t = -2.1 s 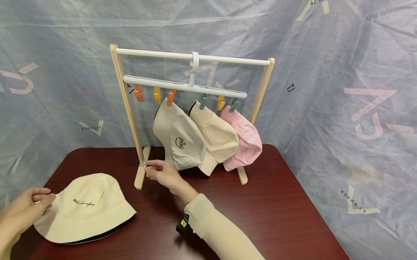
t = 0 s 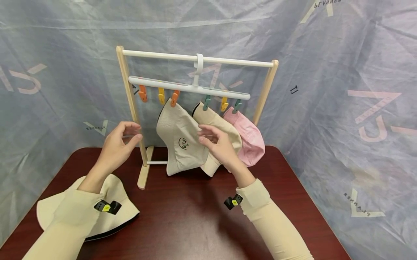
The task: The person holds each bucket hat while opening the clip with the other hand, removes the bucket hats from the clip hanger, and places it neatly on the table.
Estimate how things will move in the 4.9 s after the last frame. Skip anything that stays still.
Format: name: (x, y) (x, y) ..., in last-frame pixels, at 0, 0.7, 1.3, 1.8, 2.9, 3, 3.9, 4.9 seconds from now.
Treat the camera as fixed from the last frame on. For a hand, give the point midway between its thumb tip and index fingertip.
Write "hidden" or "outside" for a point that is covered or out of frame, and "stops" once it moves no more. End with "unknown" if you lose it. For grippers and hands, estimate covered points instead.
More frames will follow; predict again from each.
left hand: (140, 130) (150, 119) (157, 114) (162, 112) (163, 114) (163, 114) (166, 116) (167, 118)
right hand: (199, 133) (203, 127) (206, 125) (208, 125) (207, 123) (206, 122) (190, 107) (179, 96)

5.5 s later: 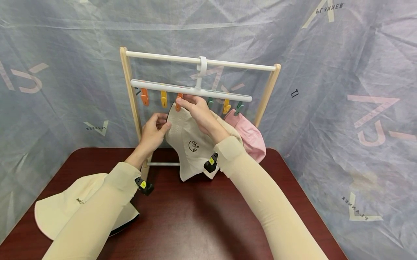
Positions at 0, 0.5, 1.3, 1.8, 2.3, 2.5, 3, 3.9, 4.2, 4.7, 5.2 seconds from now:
light gray smiley bucket hat: (191, 143) (191, 143) (193, 145) (193, 146) (193, 147) (193, 147) (192, 147) (193, 149) (193, 149) stops
left hand: (169, 119) (170, 120) (172, 122) (172, 122) (172, 123) (172, 123) (172, 123) (172, 125) (172, 126) stops

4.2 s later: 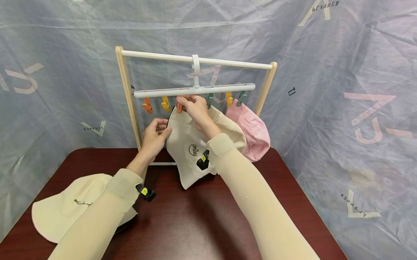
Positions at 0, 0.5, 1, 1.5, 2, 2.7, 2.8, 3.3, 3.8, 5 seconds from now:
light gray smiley bucket hat: (191, 147) (191, 149) (190, 150) (190, 152) (189, 154) (189, 155) stops
left hand: (170, 124) (170, 126) (169, 127) (168, 129) (168, 131) (166, 132) (166, 133) (164, 134) stops

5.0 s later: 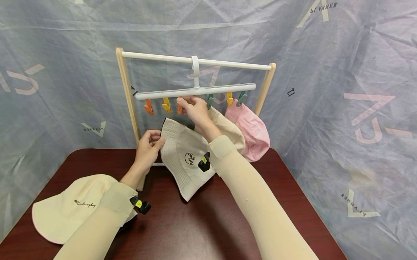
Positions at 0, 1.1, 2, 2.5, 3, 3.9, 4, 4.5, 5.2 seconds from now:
right hand: (178, 98) (177, 99) (177, 100) (177, 100) (176, 100) (176, 99) (176, 99) (177, 98) (185, 103)

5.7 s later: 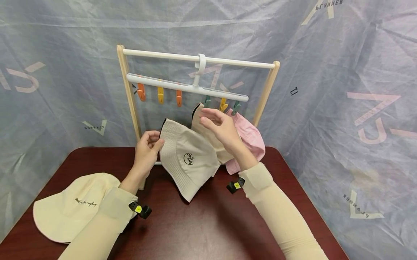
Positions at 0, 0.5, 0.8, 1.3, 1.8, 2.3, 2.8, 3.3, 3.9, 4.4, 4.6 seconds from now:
left hand: (163, 136) (162, 138) (161, 138) (158, 140) (156, 142) (154, 143) stops
right hand: (202, 115) (220, 131) (224, 139) (227, 147) (226, 153) (223, 157) (218, 161) (212, 165) (207, 170) stops

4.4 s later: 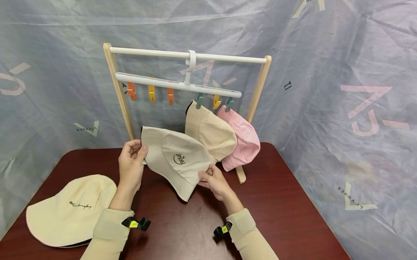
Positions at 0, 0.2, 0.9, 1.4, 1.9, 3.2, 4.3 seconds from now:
light gray smiley bucket hat: (177, 159) (177, 159) (177, 158) (178, 158) (178, 160) (170, 170) (158, 179)
left hand: (145, 144) (144, 144) (143, 145) (143, 145) (142, 148) (131, 169) (117, 191)
right hand: (200, 170) (200, 170) (204, 166) (206, 165) (207, 164) (202, 165) (188, 166)

